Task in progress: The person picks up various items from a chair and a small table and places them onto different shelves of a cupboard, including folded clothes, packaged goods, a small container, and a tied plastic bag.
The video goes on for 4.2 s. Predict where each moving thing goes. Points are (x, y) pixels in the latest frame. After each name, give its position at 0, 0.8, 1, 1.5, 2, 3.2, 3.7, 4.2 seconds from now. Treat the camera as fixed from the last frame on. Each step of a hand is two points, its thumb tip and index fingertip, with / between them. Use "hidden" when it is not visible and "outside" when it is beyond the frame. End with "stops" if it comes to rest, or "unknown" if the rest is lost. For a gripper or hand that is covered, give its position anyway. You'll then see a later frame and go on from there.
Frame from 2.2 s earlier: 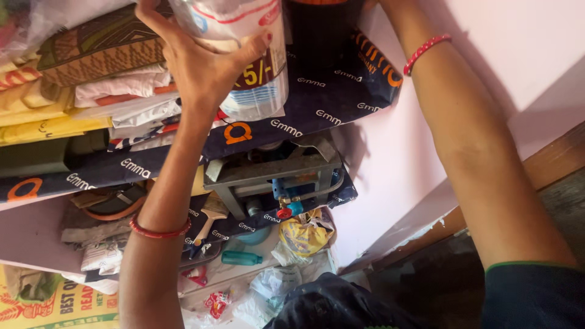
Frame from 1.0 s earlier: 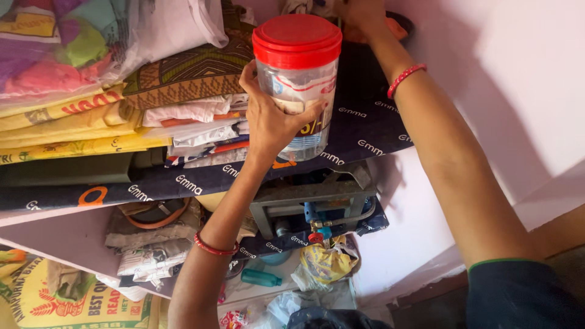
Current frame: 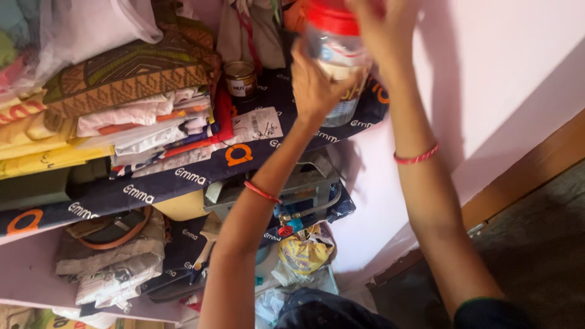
clear plastic jar with red lid: (336, 57) (352, 57) (335, 48) hidden hidden hidden hidden hidden
left hand: (362, 71)/(295, 33) (344, 128)/(313, 88) (294, 177)/(276, 154) outside outside outside outside outside

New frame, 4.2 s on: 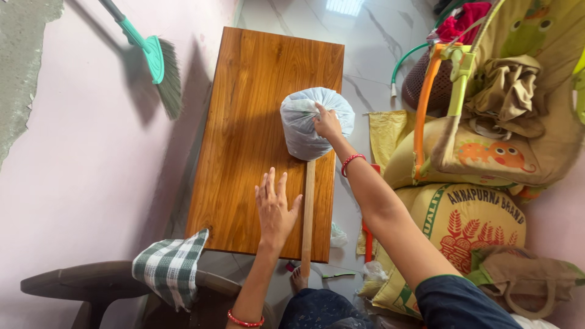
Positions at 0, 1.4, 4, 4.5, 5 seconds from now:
tied pale blue plastic bag: (315, 123) outside hidden hidden outside
left hand: (301, 196)/(283, 173) (423, 318)/outside unknown
right hand: (314, 119)/(317, 105) outside unknown

